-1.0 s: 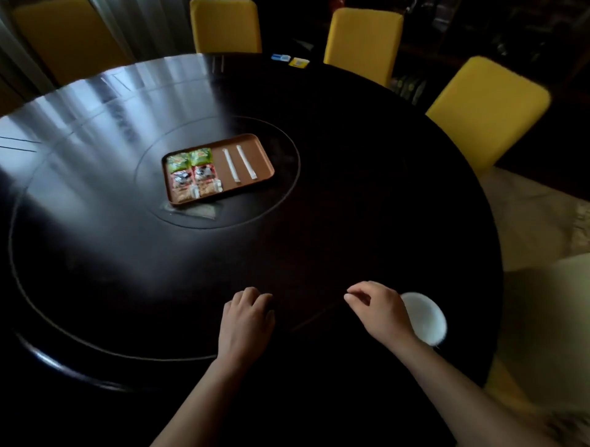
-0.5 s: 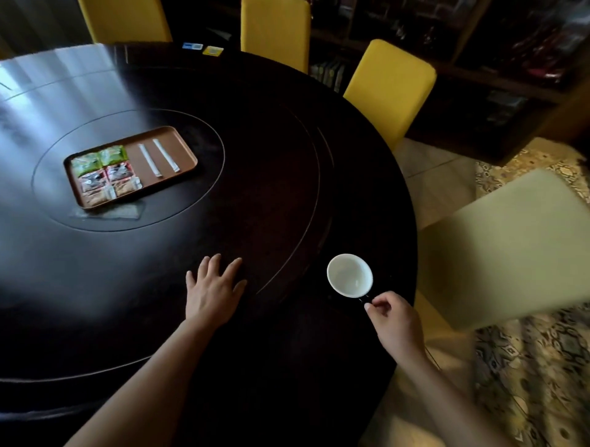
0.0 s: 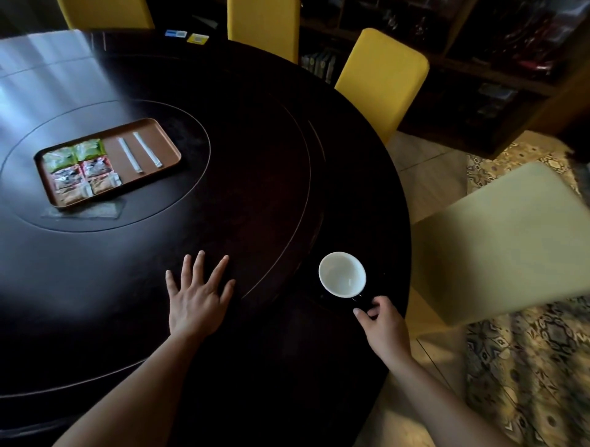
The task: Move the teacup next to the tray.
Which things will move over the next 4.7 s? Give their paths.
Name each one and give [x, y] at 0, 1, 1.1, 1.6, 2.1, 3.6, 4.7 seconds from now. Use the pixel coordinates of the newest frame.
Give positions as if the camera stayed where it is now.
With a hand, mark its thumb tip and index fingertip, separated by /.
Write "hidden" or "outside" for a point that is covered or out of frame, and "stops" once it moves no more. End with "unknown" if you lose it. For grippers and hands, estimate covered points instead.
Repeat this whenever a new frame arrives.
black teacup with white interior: [342, 278] [336, 272] [329, 262] [266, 208] [231, 170] [189, 130] [183, 125]
left hand: [230, 279]/[221, 254] [231, 281]/[224, 257] [231, 275]/[224, 258] [185, 233]/[177, 225] [170, 208]/[159, 204] [164, 202]/[150, 192] [164, 202]/[150, 192]
right hand: [356, 310]/[371, 302] [354, 285]/[358, 294] [350, 277]/[353, 283] [282, 216]/[283, 224] [246, 175]/[247, 179] [197, 139]/[204, 142] [187, 136]/[194, 140]

